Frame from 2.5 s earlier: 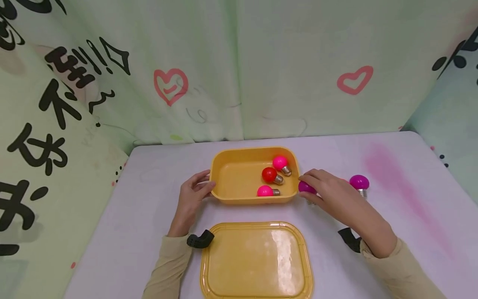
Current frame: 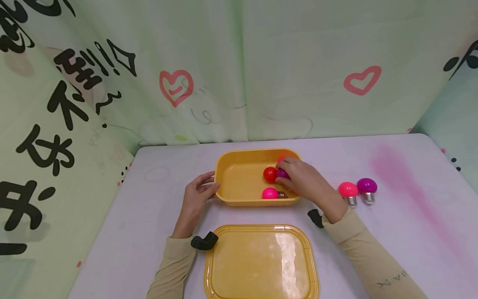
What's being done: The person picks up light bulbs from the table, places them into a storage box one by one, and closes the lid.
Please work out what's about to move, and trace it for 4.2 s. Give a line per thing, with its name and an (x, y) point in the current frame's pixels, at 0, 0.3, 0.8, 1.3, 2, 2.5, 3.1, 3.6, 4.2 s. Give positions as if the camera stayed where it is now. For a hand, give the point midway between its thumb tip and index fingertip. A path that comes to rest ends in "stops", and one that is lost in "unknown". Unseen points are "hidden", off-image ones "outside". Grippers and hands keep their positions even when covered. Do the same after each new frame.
right hand: (282, 177) (282, 175) (282, 173) (281, 174) (280, 176) (288, 176) (301, 179) (314, 182) (330, 187)

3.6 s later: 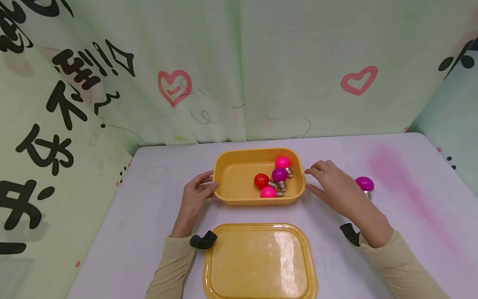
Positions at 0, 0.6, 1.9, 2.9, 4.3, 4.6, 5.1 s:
coral pink light bulb: hidden hidden (340, 191) (329, 185) (295, 173) (291, 172) (288, 175)
right hand: (312, 181) (327, 186) (340, 191) (329, 185) (297, 173) (292, 174) (289, 175)

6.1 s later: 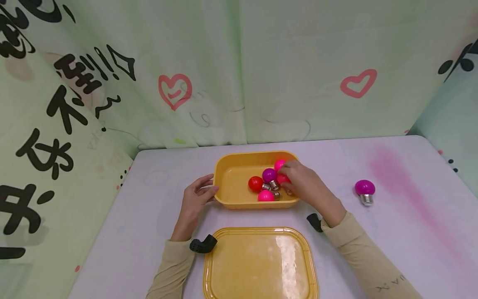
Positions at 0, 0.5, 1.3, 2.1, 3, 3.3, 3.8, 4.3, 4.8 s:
purple light bulb: (365, 190) (365, 190) (365, 190) (365, 190) (365, 190) (363, 189) (362, 188) (355, 185) (342, 179)
right hand: (286, 181) (285, 180) (306, 180) (332, 181) (355, 184) (359, 185) (360, 188) (354, 184) (340, 180)

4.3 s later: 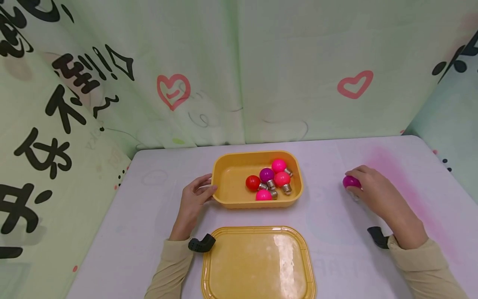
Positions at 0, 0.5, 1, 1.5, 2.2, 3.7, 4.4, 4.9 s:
purple light bulb: (351, 184) (338, 177) (324, 174) (306, 172) (281, 174) (256, 180) (252, 176) (252, 177)
right hand: (350, 183) (336, 179) (324, 177) (308, 174) (283, 177) (259, 180) stops

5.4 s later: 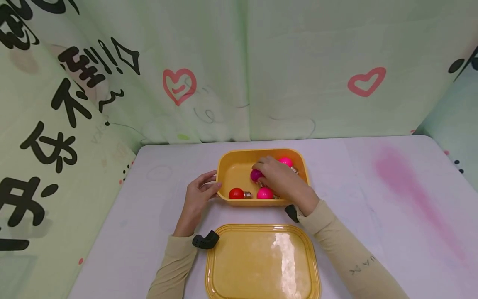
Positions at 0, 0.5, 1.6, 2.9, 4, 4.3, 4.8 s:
yellow plastic box lid: (263, 263) (263, 263) (263, 263) (263, 263) (262, 261) (263, 257) (262, 243)
left hand: (226, 177) (225, 177) (220, 201) (217, 232) (219, 234) (219, 229) (217, 217)
right hand: (262, 177) (270, 178) (309, 197) (311, 239) (311, 239) (312, 233) (314, 220)

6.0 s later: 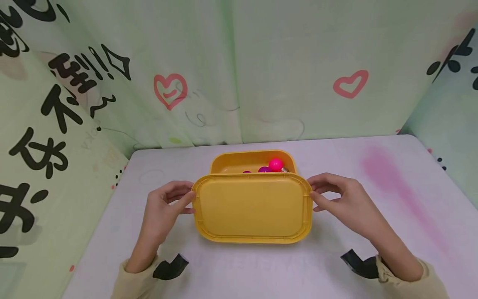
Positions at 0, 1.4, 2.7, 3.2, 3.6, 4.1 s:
yellow plastic box lid: (252, 208) (257, 175) (257, 170) (254, 171) stops
left hand: (203, 190) (205, 171) (214, 175) (216, 174) stops
right hand: (311, 190) (318, 171) (312, 167) (306, 171) (302, 169) (301, 168)

